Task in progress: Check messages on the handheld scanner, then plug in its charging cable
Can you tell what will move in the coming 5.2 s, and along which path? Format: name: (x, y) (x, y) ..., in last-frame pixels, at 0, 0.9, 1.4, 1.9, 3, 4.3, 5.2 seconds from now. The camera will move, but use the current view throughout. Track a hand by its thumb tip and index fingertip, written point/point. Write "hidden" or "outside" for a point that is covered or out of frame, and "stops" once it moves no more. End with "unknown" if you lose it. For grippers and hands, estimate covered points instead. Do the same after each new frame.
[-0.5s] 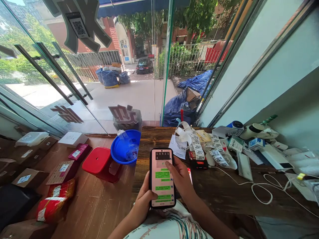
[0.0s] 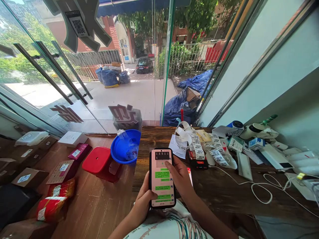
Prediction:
left hand: (155, 195)/(147, 170) (154, 178)/(149, 168) (155, 178)/(148, 169) (153, 178)/(149, 168) (150, 174)/(150, 164) (151, 176)/(149, 164) (150, 176)/(150, 167)

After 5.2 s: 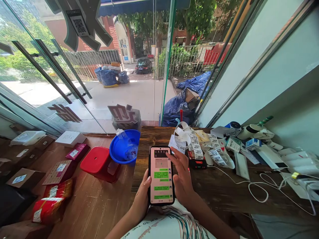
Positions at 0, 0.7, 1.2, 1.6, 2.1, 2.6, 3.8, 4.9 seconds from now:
right hand: (173, 174)/(167, 154) (170, 162)/(167, 154) (176, 157)/(180, 167) (162, 162)/(165, 157) (166, 165)/(163, 157) (166, 198)/(158, 169) (182, 180)/(166, 154) (175, 168)/(166, 147)

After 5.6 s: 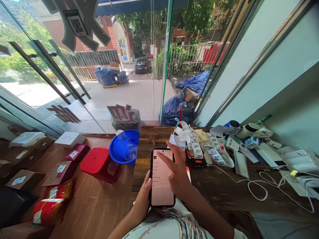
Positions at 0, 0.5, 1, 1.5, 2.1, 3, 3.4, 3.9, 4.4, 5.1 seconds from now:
black handheld scanner: (162, 177) (162, 178) (162, 178) (161, 175) (160, 174) (160, 174) (159, 174) (158, 175) (158, 185) (149, 204)
left hand: (149, 177)/(154, 169) (149, 178)/(152, 168) (150, 177)/(153, 168) (147, 174)/(153, 164) (147, 174)/(151, 164) (148, 175)/(153, 165) (148, 173)/(153, 165) (147, 174)/(153, 166) (144, 179)/(154, 171) (138, 193)/(150, 186)
right hand: (168, 174)/(157, 152) (166, 173)/(158, 149) (172, 173)/(161, 149) (183, 190)/(167, 169) (177, 192)/(161, 179) (179, 173)/(173, 159) (171, 166)/(175, 175) (172, 168)/(179, 183) (173, 178)/(175, 190) (163, 185)/(168, 176)

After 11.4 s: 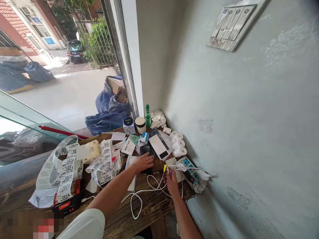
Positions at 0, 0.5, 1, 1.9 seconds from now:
black handheld scanner: (146, 160) (137, 173) (129, 195) (126, 202)
white charging cable: (150, 190) (152, 192) (163, 230) outside
left hand: (147, 166)/(153, 165) (144, 179)/(146, 169) (133, 208)/(142, 182) (133, 223)/(145, 190)
right hand: (165, 169)/(165, 168) (176, 190)/(177, 186) (155, 215)/(154, 213) (150, 215)/(149, 218)

